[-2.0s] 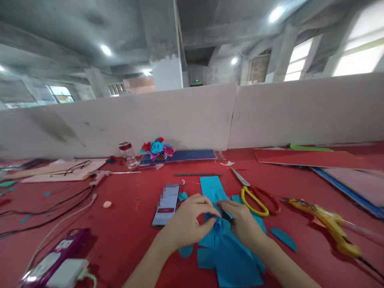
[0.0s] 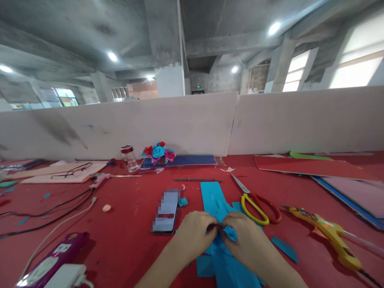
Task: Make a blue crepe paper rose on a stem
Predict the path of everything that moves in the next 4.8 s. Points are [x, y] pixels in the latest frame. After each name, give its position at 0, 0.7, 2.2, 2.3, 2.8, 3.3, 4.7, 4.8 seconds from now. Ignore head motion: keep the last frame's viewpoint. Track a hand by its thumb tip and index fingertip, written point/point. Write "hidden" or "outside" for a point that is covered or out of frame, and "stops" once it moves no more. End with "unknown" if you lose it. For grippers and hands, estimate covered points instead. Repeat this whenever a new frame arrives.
blue crepe paper rose on a stem: [221, 232] [220, 231] [218, 232] [218, 232] [220, 231] [220, 225] [220, 217] [220, 217]
left hand: [216, 228]/[223, 232] [215, 228]/[219, 229] [211, 226]/[214, 215] [211, 226]/[214, 214] [216, 227]/[220, 211] [204, 199]/[203, 202] [215, 208]/[222, 211] [216, 209]/[221, 211]
right hand: [224, 230]/[220, 231] [226, 228]/[219, 228] [222, 227]/[223, 230] [222, 228]/[223, 230] [223, 223]/[221, 219] [225, 215]/[228, 217] [228, 214]/[228, 209] [226, 214]/[227, 209]

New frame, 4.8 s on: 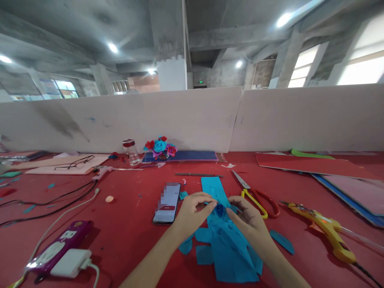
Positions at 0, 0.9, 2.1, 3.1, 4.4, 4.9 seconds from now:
blue crepe paper rose on a stem: [220, 210] [221, 218] [219, 222] [217, 221] [222, 211] [224, 210]
left hand: [217, 202]/[221, 204] [221, 214]/[221, 217] [215, 220]/[219, 209] [208, 229]/[219, 216] [218, 213]/[224, 213] [218, 215]/[223, 206]
right hand: [227, 207]/[227, 203] [225, 212]/[225, 217] [221, 217]/[222, 222] [220, 228]/[221, 222] [228, 211]/[231, 213] [232, 212]/[234, 211]

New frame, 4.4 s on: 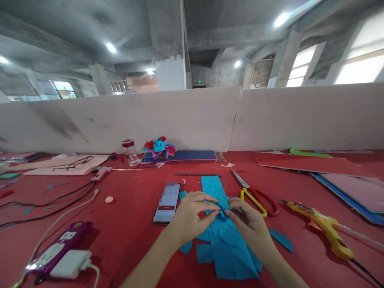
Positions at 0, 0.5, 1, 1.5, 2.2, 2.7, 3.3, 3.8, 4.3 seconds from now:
blue crepe paper rose on a stem: [221, 210] [223, 209] [223, 208] [224, 208] [224, 209] [219, 213] [219, 222] [220, 225] [223, 211]
left hand: [218, 212]/[223, 211] [217, 214]/[223, 205] [212, 210]/[220, 209] [218, 210]/[222, 212] [220, 214]/[222, 211] [213, 211]/[218, 213] [214, 220]/[218, 224] [215, 224]/[221, 227] [219, 218]/[220, 202]
right hand: [227, 210]/[230, 212] [231, 211]/[233, 209] [233, 212]/[235, 209] [232, 209]/[232, 206] [230, 210]/[231, 208] [223, 208]/[223, 207] [220, 220]/[222, 225] [220, 221]/[223, 227] [231, 207]/[231, 207]

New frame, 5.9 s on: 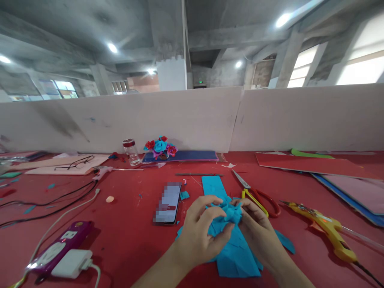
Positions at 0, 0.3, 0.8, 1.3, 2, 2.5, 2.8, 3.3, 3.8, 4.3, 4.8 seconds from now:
blue crepe paper rose on a stem: [230, 214] [229, 212] [228, 208] [225, 204] [224, 205] [222, 204] [222, 204] [223, 203] [223, 203] [222, 202] [226, 203]
left hand: [227, 227]/[225, 219] [229, 227]/[224, 217] [223, 220]/[222, 213] [215, 200]/[216, 201] [218, 207]/[215, 199] [213, 204]/[215, 200] [214, 200]/[214, 200] [217, 201]/[215, 203] [217, 202]/[218, 201] [214, 199]/[218, 202] [220, 203]/[220, 205]
right hand: [240, 208]/[237, 206] [238, 209]/[236, 207] [238, 208]/[238, 206] [236, 205]/[237, 208] [232, 209]/[235, 211] [231, 211]/[233, 212] [230, 211]/[232, 211] [229, 210]/[231, 211] [230, 212]/[231, 213] [233, 209]/[236, 211] [234, 208]/[239, 208]

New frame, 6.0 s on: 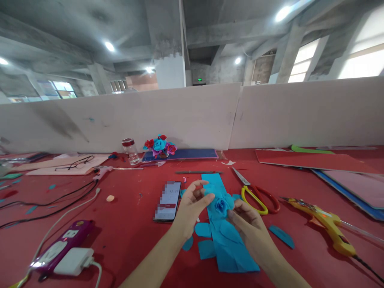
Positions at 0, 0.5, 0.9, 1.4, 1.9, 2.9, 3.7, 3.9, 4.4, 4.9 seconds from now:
blue crepe paper rose on a stem: [220, 205] [221, 204] [220, 203] [220, 205] [219, 206] [221, 206] [219, 208] [219, 209] [220, 206] [223, 197]
left hand: [212, 194]/[208, 184] [215, 196]/[209, 182] [213, 194]/[214, 184] [217, 198]/[218, 187] [218, 203]/[222, 192] [216, 199]/[214, 189] [214, 196]/[209, 190] [212, 194]/[209, 190] [207, 188]/[206, 186] [214, 196]/[210, 188]
right hand: [230, 211]/[232, 211] [230, 211]/[233, 213] [229, 210]/[229, 212] [230, 210]/[227, 205] [229, 211]/[225, 208] [229, 205]/[226, 199] [229, 205]/[227, 201] [228, 206]/[226, 201] [229, 206]/[228, 201] [231, 204]/[234, 198]

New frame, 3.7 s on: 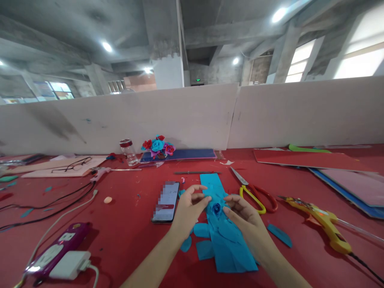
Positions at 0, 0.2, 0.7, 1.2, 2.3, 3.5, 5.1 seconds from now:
blue crepe paper rose on a stem: [217, 208] [217, 209] [218, 206] [220, 197] [213, 210] [212, 219] [199, 196]
left hand: [211, 197]/[207, 190] [209, 194]/[207, 190] [205, 188]/[204, 186] [211, 196]/[208, 188] [206, 209]/[211, 189] [208, 210]/[210, 219] [201, 195]/[191, 207]
right hand: [227, 205]/[225, 201] [226, 206]/[224, 201] [226, 206]/[226, 201] [229, 204]/[232, 198] [224, 214]/[226, 201] [220, 214]/[221, 214] [236, 262]/[225, 253]

